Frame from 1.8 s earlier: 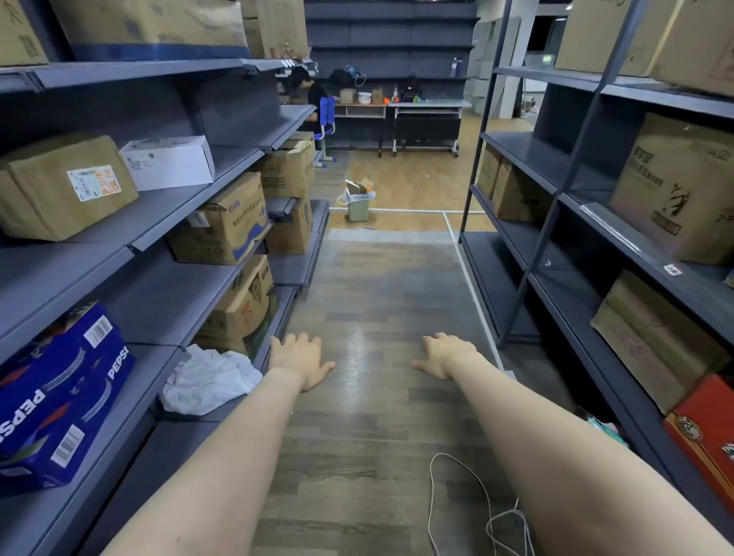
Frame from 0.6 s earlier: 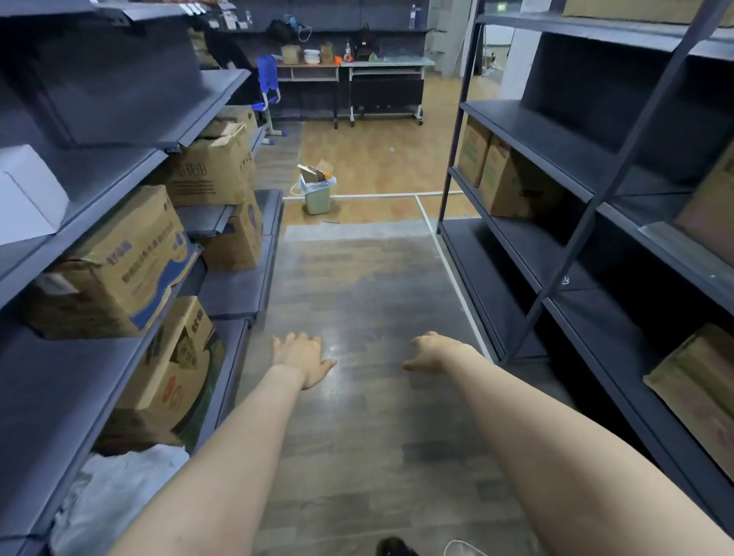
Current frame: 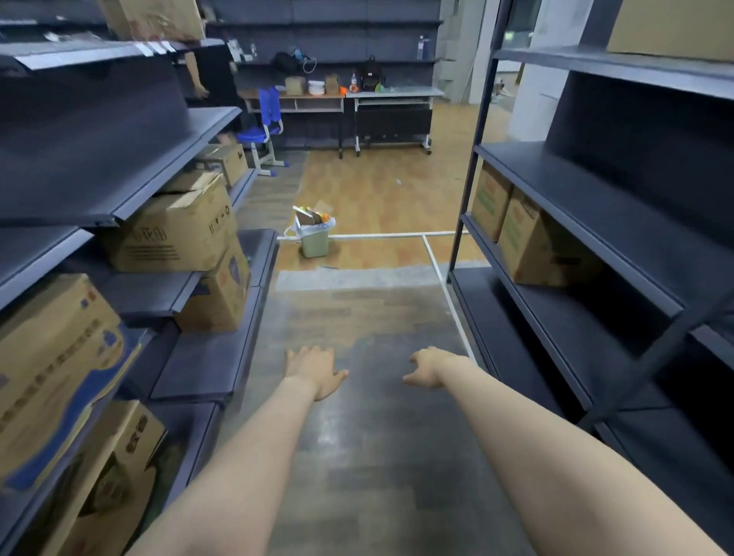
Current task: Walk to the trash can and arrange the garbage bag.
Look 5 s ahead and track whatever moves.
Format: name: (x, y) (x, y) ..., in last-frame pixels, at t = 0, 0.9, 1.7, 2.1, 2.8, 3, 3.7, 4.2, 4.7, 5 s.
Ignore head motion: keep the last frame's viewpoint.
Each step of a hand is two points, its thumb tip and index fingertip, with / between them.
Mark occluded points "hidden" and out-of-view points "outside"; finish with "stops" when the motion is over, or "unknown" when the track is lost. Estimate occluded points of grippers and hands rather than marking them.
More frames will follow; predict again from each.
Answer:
left hand: (348, 369)/(328, 354) (359, 217)/(347, 217) (365, 180)/(354, 184) (341, 173)/(332, 179) (337, 163)/(329, 170) (338, 161)/(330, 167) (312, 179)/(303, 183) (315, 205)/(305, 206) (314, 212)/(302, 209) (318, 213)/(304, 211)
right hand: (403, 377)/(412, 356) (396, 229)/(401, 225) (390, 179)/(387, 177) (369, 170)/(366, 169) (356, 157)/(351, 158) (354, 155)/(347, 157) (327, 173)/(317, 172) (322, 201)/(313, 199) (319, 213)/(308, 207) (321, 212)/(310, 205)

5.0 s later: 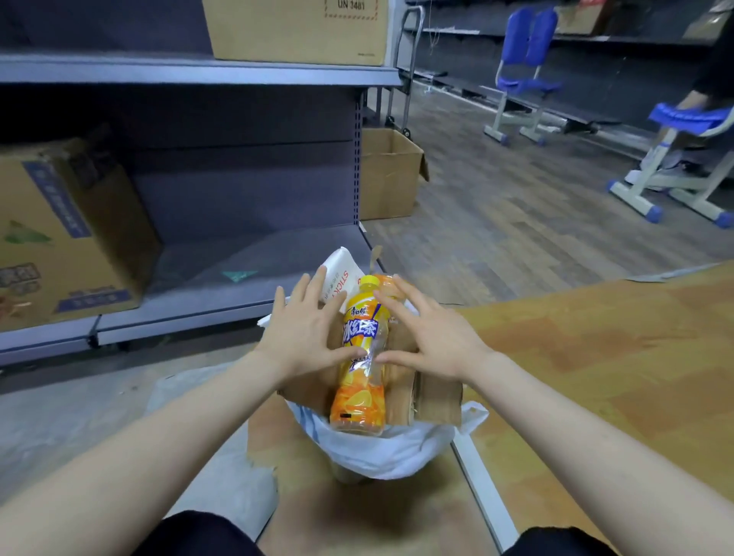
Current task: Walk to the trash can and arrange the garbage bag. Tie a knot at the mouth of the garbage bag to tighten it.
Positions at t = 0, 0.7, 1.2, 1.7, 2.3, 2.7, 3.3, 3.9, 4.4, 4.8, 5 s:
white plastic garbage bag: (376, 436) (376, 436) (376, 436) (376, 436) (376, 436) (376, 436) (376, 436) (383, 422) (388, 408) (399, 383) (396, 380)
yellow iced tea bottle: (362, 355) (370, 340) (370, 340) (357, 346) (362, 344) (361, 350) (355, 349) stops
brown cardboard piece: (396, 387) (400, 364) (387, 365) (367, 370) (360, 365) (362, 378) (357, 368) stops
flat white box: (339, 275) (339, 275) (339, 275) (336, 278) (343, 293) (339, 312) (322, 337) stops
left hand: (365, 348)/(343, 289) (381, 423)/(388, 344) (363, 446)/(364, 367) (339, 358)/(327, 313) (358, 367)/(357, 311) (353, 391)/(351, 336) (338, 386)/(338, 358) (333, 485)/(369, 427) (348, 419)/(345, 423) (308, 348)/(301, 336) (291, 324)/(274, 312)
right hand: (373, 356)/(372, 287) (459, 388)/(465, 325) (404, 384)/(402, 310) (379, 381)/(371, 322) (381, 384)/(386, 305) (380, 393)/(364, 337) (424, 383)/(414, 333) (436, 459)/(439, 382) (494, 394)/(462, 368) (453, 297)/(462, 250) (457, 326)/(521, 277)

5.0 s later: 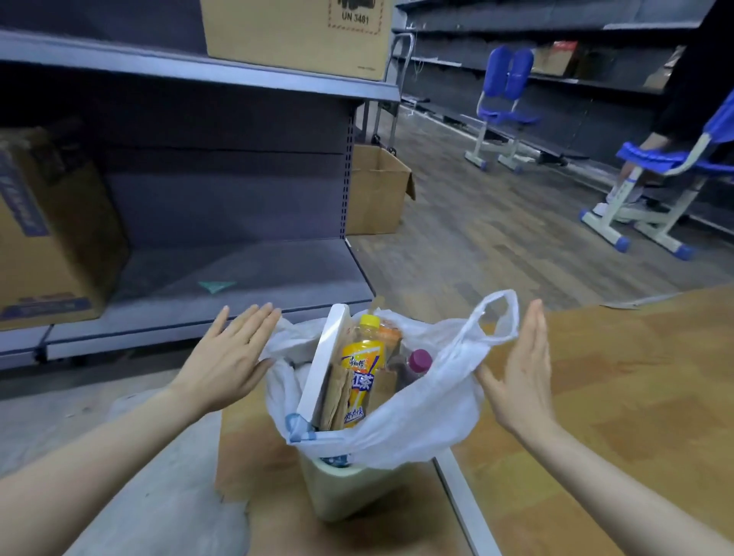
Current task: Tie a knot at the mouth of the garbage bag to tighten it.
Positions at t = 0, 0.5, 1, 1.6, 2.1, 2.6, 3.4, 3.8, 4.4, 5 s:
white plastic garbage bag: (390, 407) (385, 408) (358, 383) (341, 394) (349, 381) (336, 380) (328, 394) (344, 391) (344, 369) (344, 377)
left hand: (281, 344)/(260, 329) (295, 278)/(271, 299) (291, 214)/(276, 241) (253, 260)/(229, 241) (274, 435)/(259, 466) (203, 353)/(208, 367) (348, 528)/(305, 528) unknown
right hand: (461, 352)/(527, 302) (506, 350)/(514, 306) (404, 306)/(442, 250) (374, 362)/(379, 339) (403, 460)/(400, 455) (401, 371)/(401, 387) (376, 325)/(371, 296) (405, 272)/(397, 273) (342, 451)/(337, 418) (399, 309)/(450, 263)

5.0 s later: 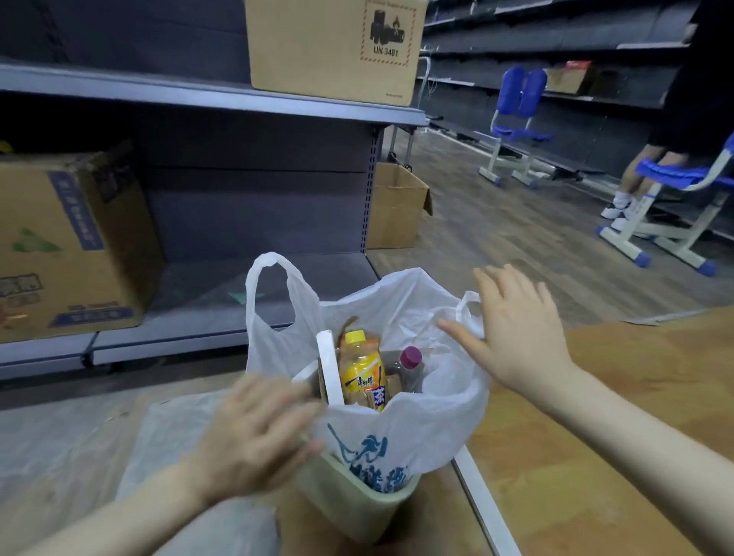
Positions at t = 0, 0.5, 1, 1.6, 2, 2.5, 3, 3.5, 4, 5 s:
white plastic garbage bag: (378, 384) (387, 387) (410, 373) (307, 392) (349, 388) (305, 394) (307, 392) (320, 391) (320, 393) (395, 370)
pale green trash can: (358, 499) (358, 499) (369, 486) (289, 519) (319, 513) (282, 527) (288, 512) (298, 508) (295, 511) (380, 469)
left hand: (325, 427)/(320, 394) (278, 255)/(270, 276) (300, 217)/(295, 232) (185, 268)/(166, 279) (238, 241)/(224, 249) (218, 246)/(204, 272) (202, 435)/(226, 451) (213, 448)/(231, 443) (223, 440)/(235, 433) (285, 373)/(283, 391)
right hand: (435, 320)/(480, 277) (505, 331)/(499, 331) (518, 238)/(482, 227) (422, 242)/(390, 237) (452, 207)/(416, 200) (367, 250)/(342, 241) (351, 271)/(356, 244) (386, 265)/(390, 244) (386, 264)/(386, 247) (470, 260)/(451, 245)

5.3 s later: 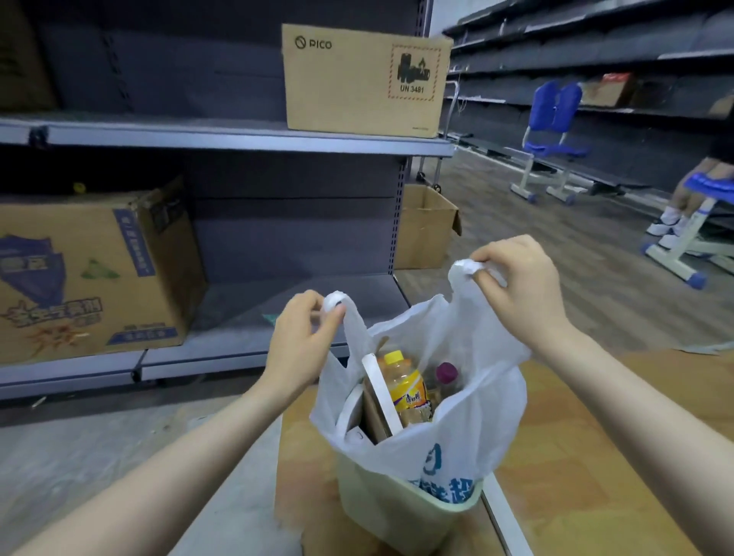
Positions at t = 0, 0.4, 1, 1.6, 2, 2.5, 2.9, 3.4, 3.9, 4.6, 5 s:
white plastic garbage bag: (422, 395) (427, 416) (419, 420) (402, 428) (398, 430) (400, 434) (402, 426) (407, 430) (392, 433) (409, 441) (404, 432)
pale green trash can: (407, 502) (407, 502) (407, 502) (407, 502) (407, 502) (407, 502) (407, 502) (407, 502) (407, 502) (408, 516) (413, 518)
left hand: (340, 300)/(329, 321) (356, 286)/(370, 299) (360, 326)/(360, 309) (342, 360)/(348, 324) (347, 342)/(357, 351) (278, 337)/(290, 350) (280, 366)/(298, 363) (308, 358)/(316, 354) (348, 402)/(343, 378) (361, 472)/(331, 475) (366, 490)/(330, 479)
right hand: (477, 266)/(473, 267) (426, 267)/(415, 277) (361, 313)/(365, 334) (372, 356)/(374, 366) (356, 330)/(360, 345) (396, 379)/(387, 395) (435, 432)/(422, 442) (438, 460)/(436, 473) (391, 354)/(368, 347) (384, 401)/(375, 407) (390, 393)/(373, 394)

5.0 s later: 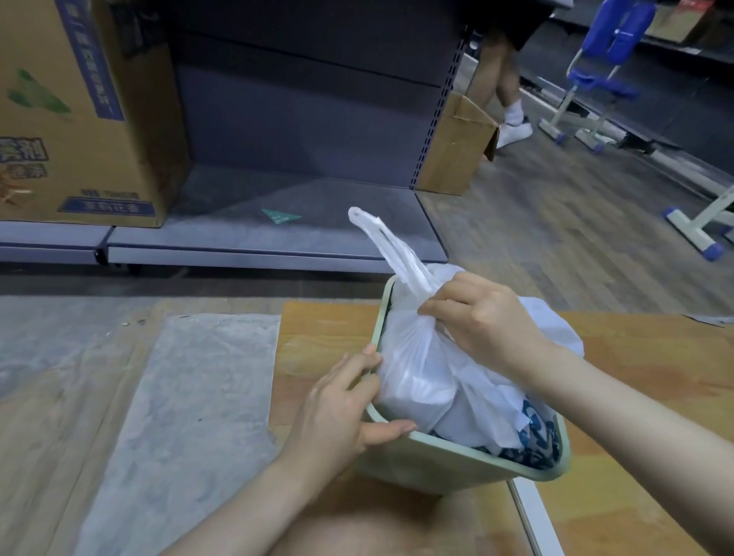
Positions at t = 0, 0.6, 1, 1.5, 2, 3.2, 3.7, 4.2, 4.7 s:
white plastic garbage bag: (464, 367) (500, 353) (496, 359) (496, 354) (487, 352) (477, 354) (497, 362) (521, 376) (481, 366)
left hand: (408, 427)/(363, 410) (420, 413)/(393, 331) (427, 399)/(403, 331) (459, 173)/(459, 200) (405, 186)/(414, 200) (434, 250)/(411, 233) (445, 253)/(378, 263) (427, 255)/(407, 256) (409, 270)/(433, 279)
right hand: (448, 317)/(429, 315) (493, 256)/(471, 247) (463, 272)/(454, 254) (535, 341)/(580, 336) (588, 393)/(598, 398) (499, 336)/(511, 296) (504, 343)/(537, 321) (530, 402)/(587, 366) (513, 305)/(493, 335)

